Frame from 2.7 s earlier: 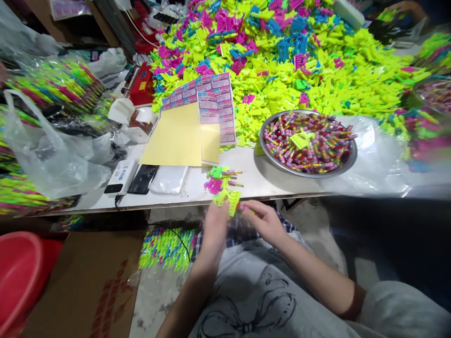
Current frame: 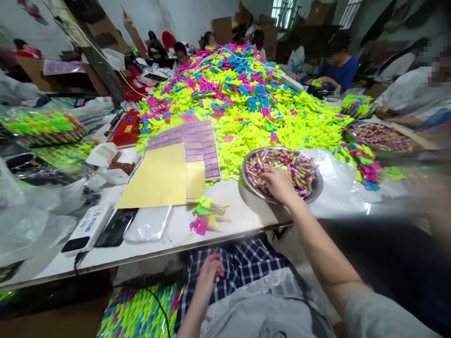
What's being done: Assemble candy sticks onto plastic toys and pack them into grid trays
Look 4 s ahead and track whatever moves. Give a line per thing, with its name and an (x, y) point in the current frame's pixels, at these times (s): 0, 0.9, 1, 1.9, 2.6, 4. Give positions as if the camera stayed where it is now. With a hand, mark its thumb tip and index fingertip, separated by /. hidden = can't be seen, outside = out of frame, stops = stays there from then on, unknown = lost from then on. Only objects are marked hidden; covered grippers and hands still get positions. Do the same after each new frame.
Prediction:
neon yellow plastic toy gun: (283, 170) (278, 172) (278, 171) (220, 253) (226, 258) (219, 271)
colorful candy stick: hidden hidden hidden (251, 232) (251, 251) (243, 268)
left hand: (223, 258)/(222, 259) (218, 262)/(219, 259) (220, 265)/(223, 254) (227, 251)/(220, 249) (233, 258)/(230, 249) (230, 271)/(224, 268)
right hand: (263, 179)/(259, 178) (279, 169)/(285, 168) (272, 180)/(276, 178) (243, 234)/(244, 235) (246, 254)/(242, 251) (238, 272)/(236, 268)

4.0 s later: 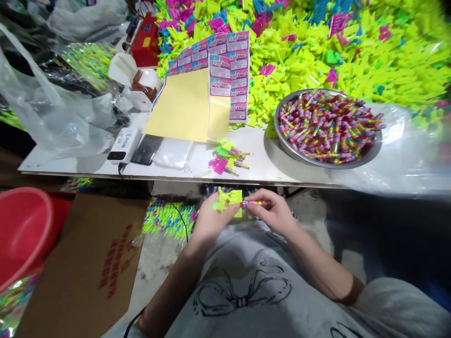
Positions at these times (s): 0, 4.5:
left hand: (240, 203)/(234, 200) (261, 213)/(258, 217)

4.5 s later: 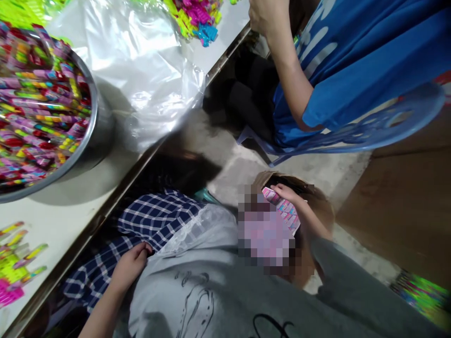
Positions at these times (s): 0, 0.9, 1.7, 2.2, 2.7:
stack of black grid trays: hidden (194, 221) (165, 251) (149, 228) (150, 220)
left hand: (146, 251)/(151, 254) (139, 284)/(123, 260) (161, 261)/(163, 239) (143, 232)/(145, 227) (147, 224)/(147, 215)

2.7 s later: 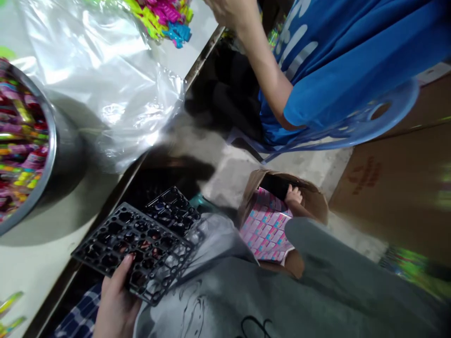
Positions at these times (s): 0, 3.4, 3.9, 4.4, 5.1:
stack of black grid trays: (141, 246) outside (97, 330) outside outside
right hand: (281, 194)/(284, 189) outside/(94, 315) outside/(109, 308) outside/(75, 300) outside/(16, 297)

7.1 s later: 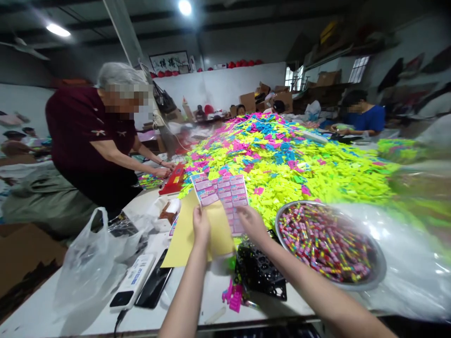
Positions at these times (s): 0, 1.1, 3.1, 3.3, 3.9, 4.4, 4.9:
stack of black grid trays: (261, 269) (261, 269) (261, 269) (261, 269) (261, 269) (261, 269) (266, 277)
pink sticker sheet with yellow backing: (221, 212) (227, 218) (227, 211) (228, 210) (233, 211) (237, 211) (237, 211)
pink sticker label: hidden hidden (196, 198) (194, 196) (192, 202) (188, 211) (219, 260)
left hand: (206, 210)/(205, 206) (212, 215)/(210, 210) (195, 192)/(199, 191) (198, 188)/(202, 190) unknown
right hand: (241, 215)/(236, 212) (216, 205)/(217, 203) unknown

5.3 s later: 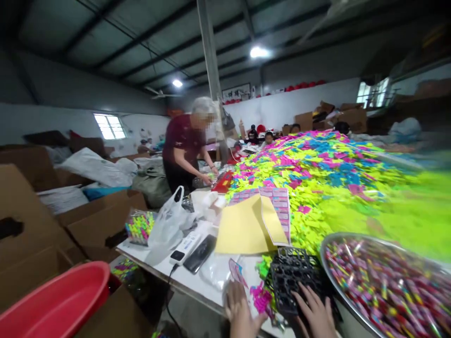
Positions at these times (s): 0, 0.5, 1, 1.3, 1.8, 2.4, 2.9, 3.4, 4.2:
pink sticker label: (237, 274) (212, 274) (263, 280) (278, 280) (302, 309) outside outside outside outside
left hand: (262, 317)/(241, 283) (240, 289)/(224, 270) (271, 328)/(281, 316) outside/(285, 302) outside outside/(338, 332) outside outside outside
right hand: (299, 309)/(288, 291) (305, 305)/(299, 282) outside outside/(342, 324) (329, 318)/(328, 321) outside outside outside outside

